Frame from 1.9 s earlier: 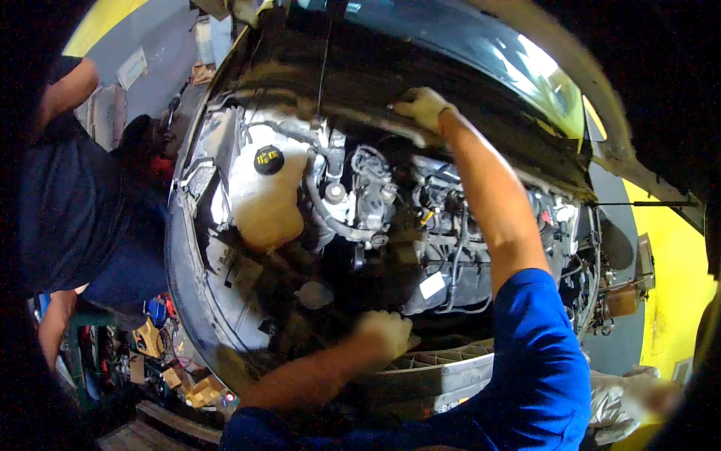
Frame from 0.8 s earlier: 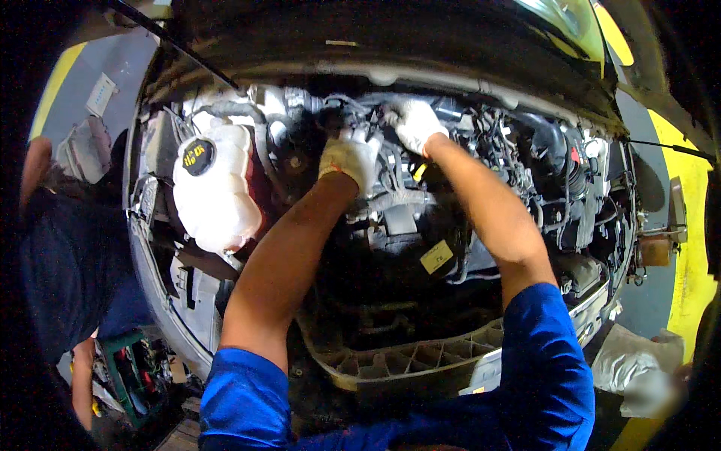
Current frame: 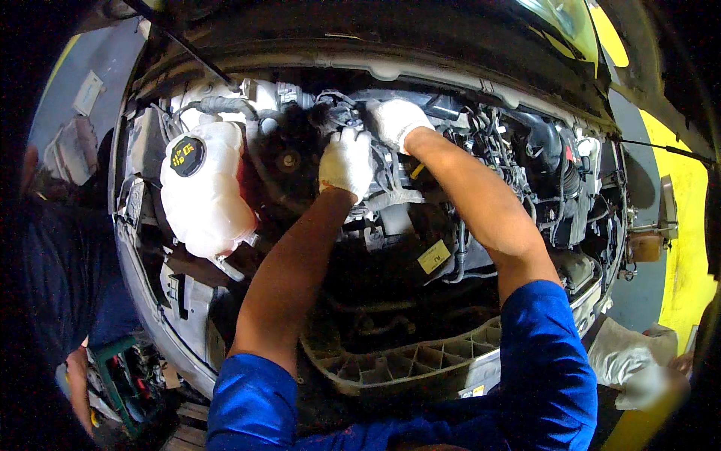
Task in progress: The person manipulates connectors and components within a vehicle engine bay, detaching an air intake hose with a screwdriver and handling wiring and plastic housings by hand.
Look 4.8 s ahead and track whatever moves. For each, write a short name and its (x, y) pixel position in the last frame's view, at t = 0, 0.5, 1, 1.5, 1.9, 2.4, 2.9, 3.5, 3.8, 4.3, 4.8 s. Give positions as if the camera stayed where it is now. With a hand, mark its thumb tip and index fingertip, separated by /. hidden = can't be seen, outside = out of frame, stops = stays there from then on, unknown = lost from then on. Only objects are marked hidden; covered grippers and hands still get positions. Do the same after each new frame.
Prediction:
black-handled metal driver tool: (354, 38) (354, 38) (354, 38) (343, 34) (353, 10) (415, 152) (388, 114) (390, 105) (391, 117) (389, 115) hidden
left hand: (368, 149)/(365, 138) (367, 117)/(371, 101) (378, 119)/(374, 101) (377, 119)/(372, 101) (384, 118)/(375, 96) (380, 116)/(380, 94) (378, 117)/(378, 94) (370, 119)/(381, 97) stops
right hand: (377, 117)/(375, 115) (379, 124)/(383, 126) (386, 135)/(397, 137) (341, 39)/(347, 25) (366, 18)/(374, 12) (427, 127)/(421, 126) (384, 105)/(384, 119) (384, 113)/(383, 117) (385, 116)/(380, 125) (384, 121)/(395, 115) (398, 120)/(400, 118)

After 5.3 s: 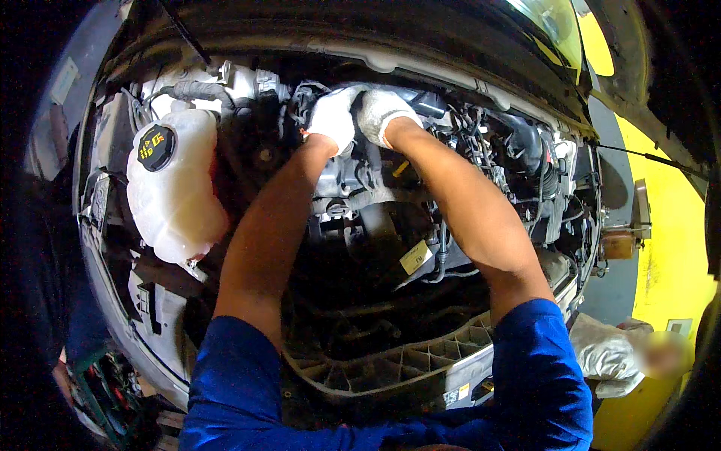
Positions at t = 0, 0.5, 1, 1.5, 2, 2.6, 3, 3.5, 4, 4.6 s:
left hand: (349, 106)/(361, 89) (350, 106)/(360, 88) (357, 109)/(364, 95) (353, 106)/(355, 92) (356, 106)/(362, 94) (357, 110)/(357, 99) (359, 109)/(358, 97) (355, 109)/(359, 92) (349, 106)/(357, 90) (390, 114)/(386, 99)
right hand: (361, 112)/(363, 111) (367, 113)/(368, 110) (361, 114)/(362, 111) (362, 111)/(364, 109) (366, 113)/(370, 107) (359, 111)/(361, 108) (363, 114)/(365, 109) (362, 110)/(366, 107) (360, 115)/(362, 113) (395, 118)/(393, 111)

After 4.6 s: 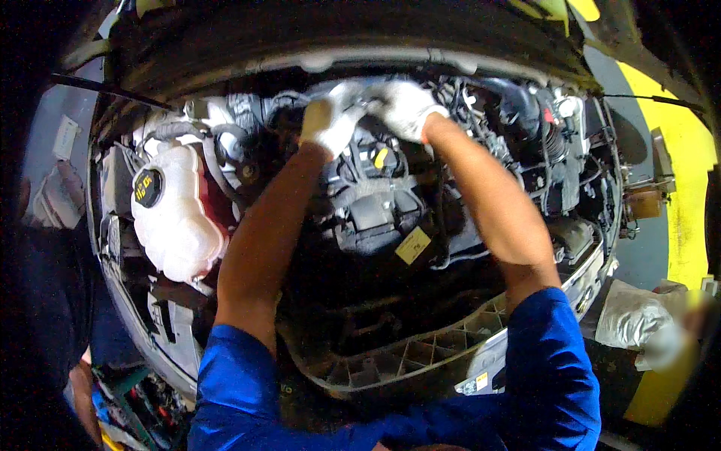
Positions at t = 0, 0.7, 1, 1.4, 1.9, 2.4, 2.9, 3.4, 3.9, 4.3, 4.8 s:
black-handled metal driver tool: (373, 103) (380, 97) (384, 100) (390, 105) hidden hidden hidden (385, 118) (386, 115) stops
left hand: (364, 105)/(357, 90) (372, 105)/(376, 89) (386, 108)/(392, 91) (385, 99)/(383, 86) (378, 100)/(379, 88) (375, 105)/(378, 92) (383, 97)/(385, 83) (384, 103)/(385, 89) (379, 98)/(385, 85) (378, 100)/(379, 89) (375, 104)/(377, 90)
right hand: (368, 107)/(367, 101) (389, 101)/(391, 100) (390, 115)/(390, 113) (398, 136)/(388, 113) (387, 135)/(390, 126) (380, 139)/(387, 127) (405, 113)/(415, 108) (384, 139)/(385, 136) (378, 151)/(381, 140) (396, 123)/(406, 119) (384, 135)/(396, 130)

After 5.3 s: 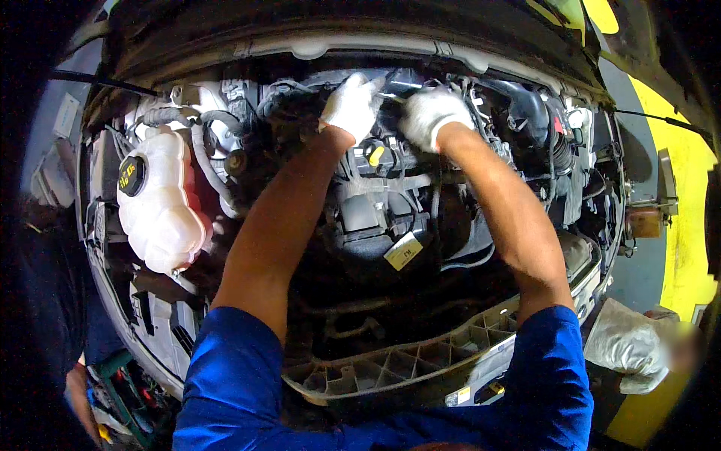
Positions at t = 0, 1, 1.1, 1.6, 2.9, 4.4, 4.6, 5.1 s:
black-handled metal driver tool: (394, 98) (384, 106) (382, 106) (409, 110) hidden hidden hidden hidden
left hand: (374, 97)/(380, 83) (374, 96)/(378, 80) (373, 97)/(377, 81) (405, 119)/(412, 97) (390, 361)/(403, 321) (368, 362)/(375, 327) stops
right hand: (395, 128)/(404, 125) (380, 116)/(391, 116) (379, 116)/(390, 115) (409, 129)/(412, 107) (444, 87)/(448, 80) (429, 101)/(431, 98) stops

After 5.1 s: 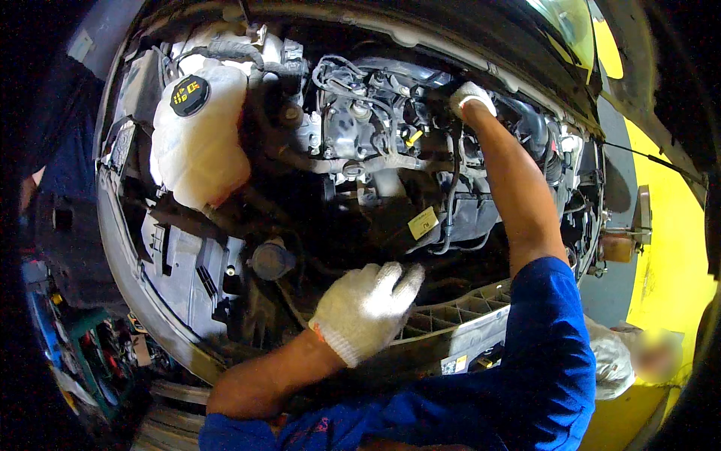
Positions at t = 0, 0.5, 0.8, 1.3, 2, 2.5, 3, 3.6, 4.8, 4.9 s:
right hand: (458, 102)/(460, 100) (453, 102)/(456, 100) (456, 106)/(458, 103) (461, 107)/(463, 102) (460, 106)/(462, 101) (463, 107)/(467, 103) (469, 111)/(471, 109) (464, 108)/(467, 106) (454, 100)/(465, 103) (465, 107)/(473, 110)

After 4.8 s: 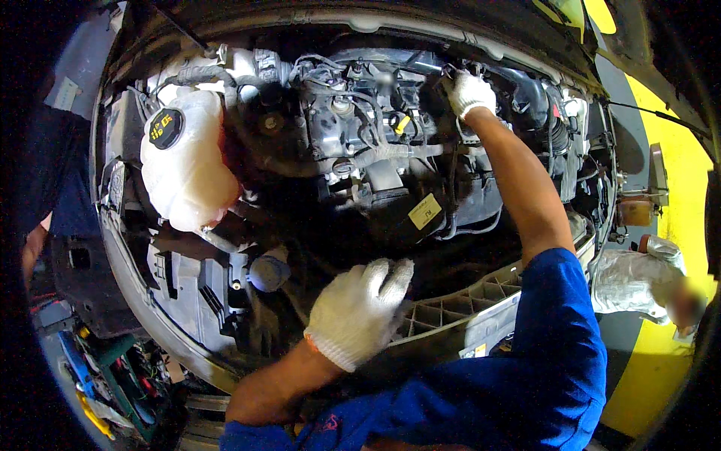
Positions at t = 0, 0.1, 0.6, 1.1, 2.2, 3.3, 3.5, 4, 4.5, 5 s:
black-handled metal driver tool: (453, 73) (463, 78) (490, 87) (482, 82) hidden hidden hidden hidden hidden hidden
right hand: (443, 78)/(455, 80) (454, 84)/(465, 85) (487, 86)/(494, 93) (480, 87)/(486, 85) (485, 82)/(484, 81) (478, 82)/(480, 80) (482, 83)/(483, 77) (478, 83)/(480, 79) (485, 84)/(487, 83) (480, 83)/(481, 81)

